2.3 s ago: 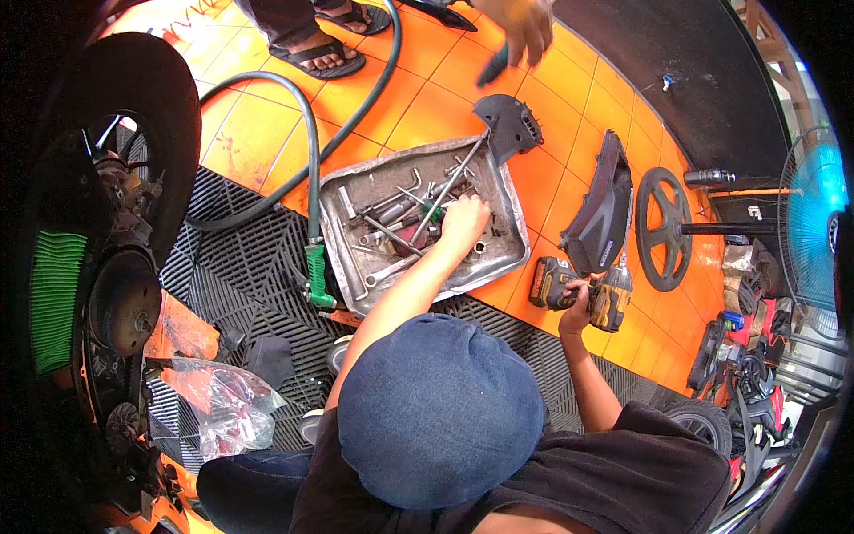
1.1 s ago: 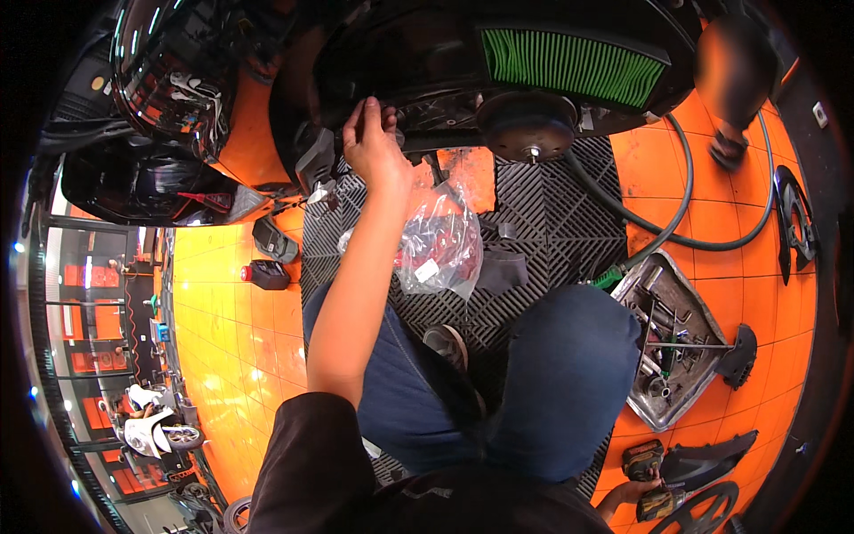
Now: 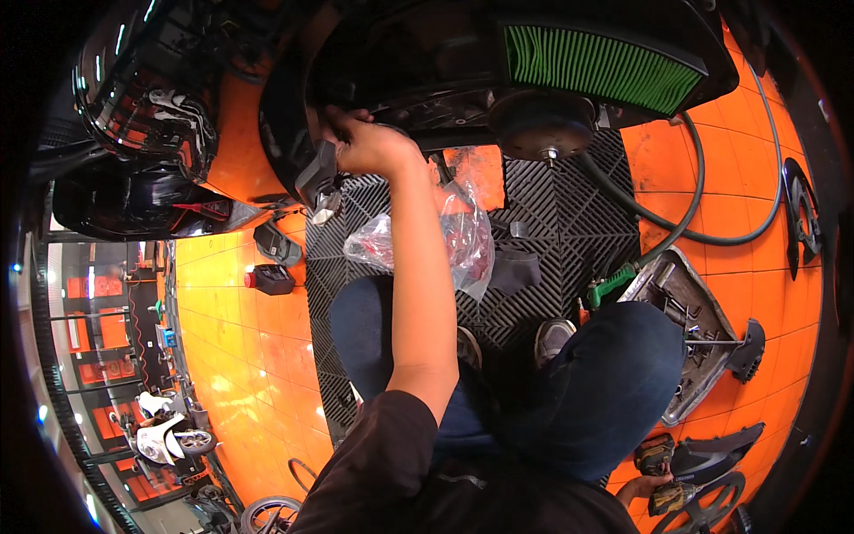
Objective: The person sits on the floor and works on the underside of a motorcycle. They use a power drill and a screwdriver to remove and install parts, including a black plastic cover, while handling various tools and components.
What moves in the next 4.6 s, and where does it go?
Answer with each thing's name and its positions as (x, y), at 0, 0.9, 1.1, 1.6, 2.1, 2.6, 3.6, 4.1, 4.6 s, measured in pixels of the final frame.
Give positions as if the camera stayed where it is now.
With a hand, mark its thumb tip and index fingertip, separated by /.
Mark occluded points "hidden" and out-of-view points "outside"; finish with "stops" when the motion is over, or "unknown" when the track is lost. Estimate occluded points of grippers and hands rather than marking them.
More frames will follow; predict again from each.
left hand: (332, 111)/(329, 109) (335, 107)/(335, 109) (331, 110)/(334, 109) (332, 110)/(330, 108) (332, 109)/(330, 104) (328, 113)/(326, 109) (326, 107)/(320, 105) (320, 108)/(310, 104) (332, 108)/(310, 103)

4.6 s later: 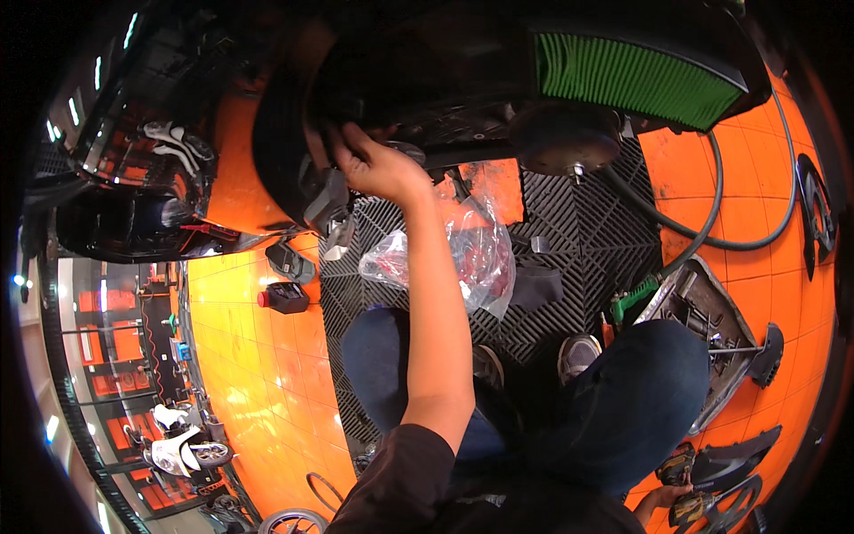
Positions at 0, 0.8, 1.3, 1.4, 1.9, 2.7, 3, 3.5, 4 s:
yellow and black cordless impact driver: (683, 490) (682, 490) (680, 495) (679, 495) (682, 492) (681, 492) (652, 470) stops
left hand: (350, 125)/(325, 120) (399, 113)/(388, 122) (407, 114)/(334, 111) (417, 113)/(351, 110) (407, 108)/(343, 104) (410, 110)/(340, 112) (413, 110)/(361, 109) (409, 108)/(363, 104) (398, 114)/(341, 103)
right hand: (694, 479)/(692, 471) (699, 470)/(698, 463) (697, 473)/(697, 467) (697, 472)/(697, 467) (694, 475)/(695, 470) (696, 470)/(697, 466) (688, 445)/(680, 428) (394, 60)/(377, 6) (403, 35)/(389, 4)

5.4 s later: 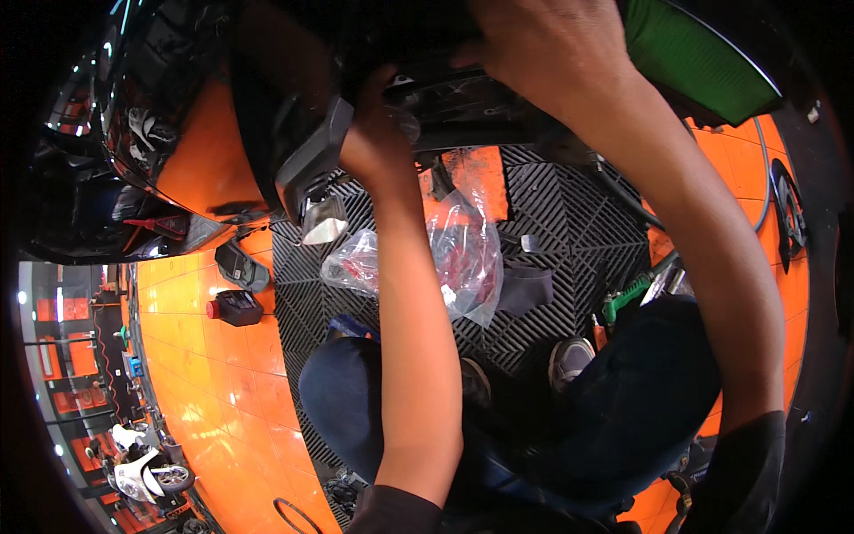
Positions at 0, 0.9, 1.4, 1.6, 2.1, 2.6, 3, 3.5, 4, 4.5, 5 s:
left hand: (363, 74)/(341, 53) (379, 80)/(337, 58) (373, 80)/(343, 71) (349, 66)/(327, 68) (388, 100)/(358, 102) (446, 93)/(422, 92) (453, 70)/(430, 66) (444, 73)/(430, 74) (430, 81)/(415, 80) (403, 88)/(387, 79) (384, 93)/(369, 82)
right hand: (474, 25)/outside (390, 30)/outside (388, 37)/outside (391, 26)/outside (413, 37)/(401, 3) (460, 42)/(463, 10) (489, 39)/outside (424, 49)/(425, 6) (425, 39)/(424, 14) (404, 49)/outside (409, 50)/(404, 12)

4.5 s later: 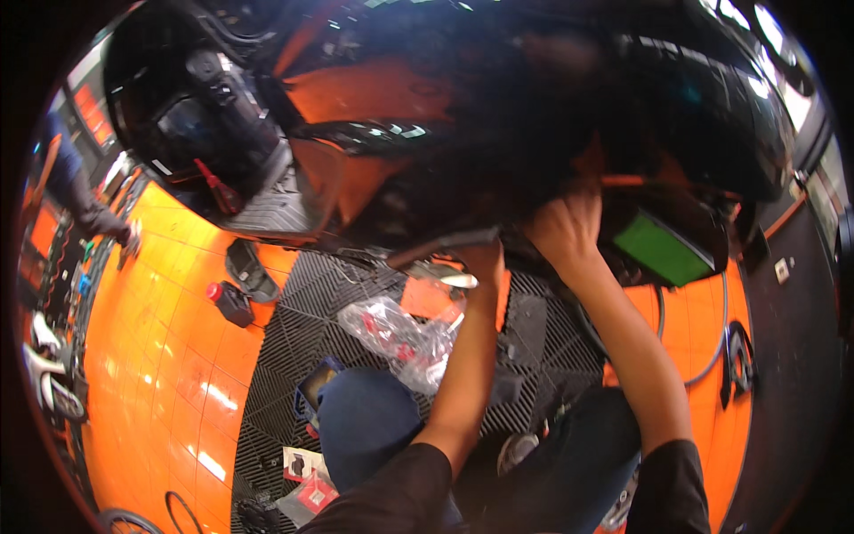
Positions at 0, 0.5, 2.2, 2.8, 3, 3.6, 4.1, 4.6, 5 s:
yellow and black cordless impact driver: outside outside outside (725, 437) (620, 397) (452, 423) (422, 390) (399, 363) (402, 356)
left hand: (486, 212)/(478, 201) (476, 211)/(469, 198) (654, 377)/(661, 371) (478, 385)/(483, 347) (431, 267)/(491, 210) (451, 308)/(440, 294) (433, 276)/(420, 273) (413, 264)/(415, 256) (422, 286)/(421, 255)
right hand: (515, 198)/(525, 161) (513, 197)/(520, 171) outside (704, 418)/(711, 398) (602, 404)/(613, 367) (458, 435)/(467, 384) (437, 397)/(448, 351) (418, 369)/(437, 322) (415, 363)/(435, 313)

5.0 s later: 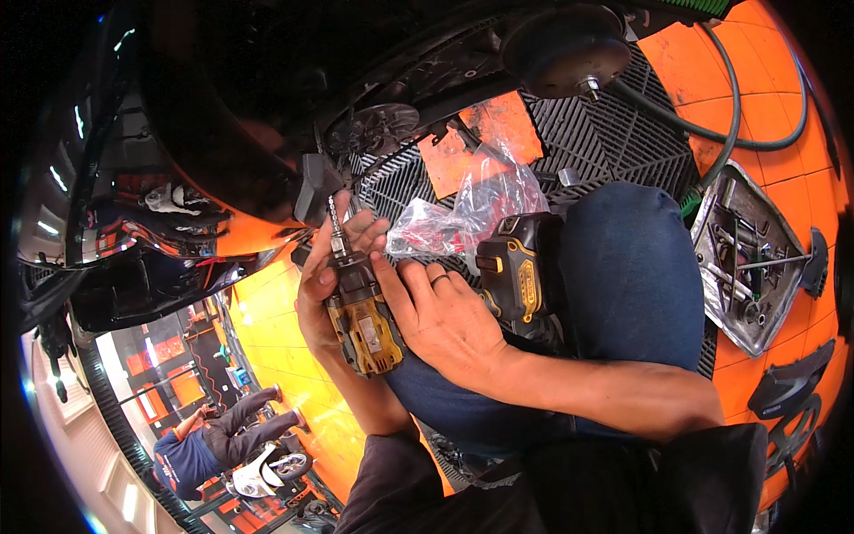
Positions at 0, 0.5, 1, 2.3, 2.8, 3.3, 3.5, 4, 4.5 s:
yellow and black cordless impact driver: (403, 304) (414, 312) (463, 341) (579, 284) (545, 305) (538, 308) stops
left hand: (325, 268)/(342, 198) (336, 271)/(350, 208) (347, 271)/(379, 286) (533, 229)/(532, 243) (542, 225)/(529, 209) (585, 216)/(538, 163) (615, 233)/(585, 164) (629, 265)/(611, 242) (628, 300)/(621, 262)
right hand: (414, 309)/(389, 253) (424, 317)/(397, 258) (467, 364)/(440, 303) (485, 339)/(530, 252) (769, 217)/(776, 198) (755, 264)/(761, 250) (768, 230)/(772, 218) (773, 114)/(772, 98) (714, 10)/outside

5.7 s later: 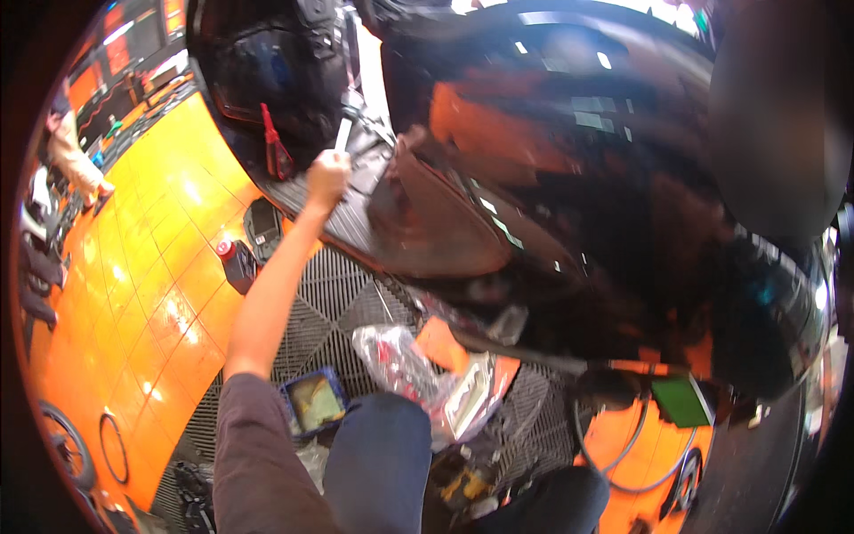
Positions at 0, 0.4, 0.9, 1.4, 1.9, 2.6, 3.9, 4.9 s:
green-handled screwdriver: (348, 115) (348, 439) (451, 464) (470, 416) (451, 380) (440, 374) (437, 373) (446, 380)
left hand: (340, 155)/(345, 164) (133, 410)/(155, 416) (513, 375)/(496, 375) (489, 390)/(481, 368) (440, 415)/(427, 384) (426, 412)/(416, 389) (416, 399)/(418, 392) (397, 396)/(417, 419)
right hand: (644, 504)/(648, 499) outside/(476, 463) (427, 498)/(424, 501) (454, 453)/(443, 442) (502, 384)/(482, 368) (536, 294)/(525, 278) (537, 289)/(524, 277) (447, 392)/(438, 396)

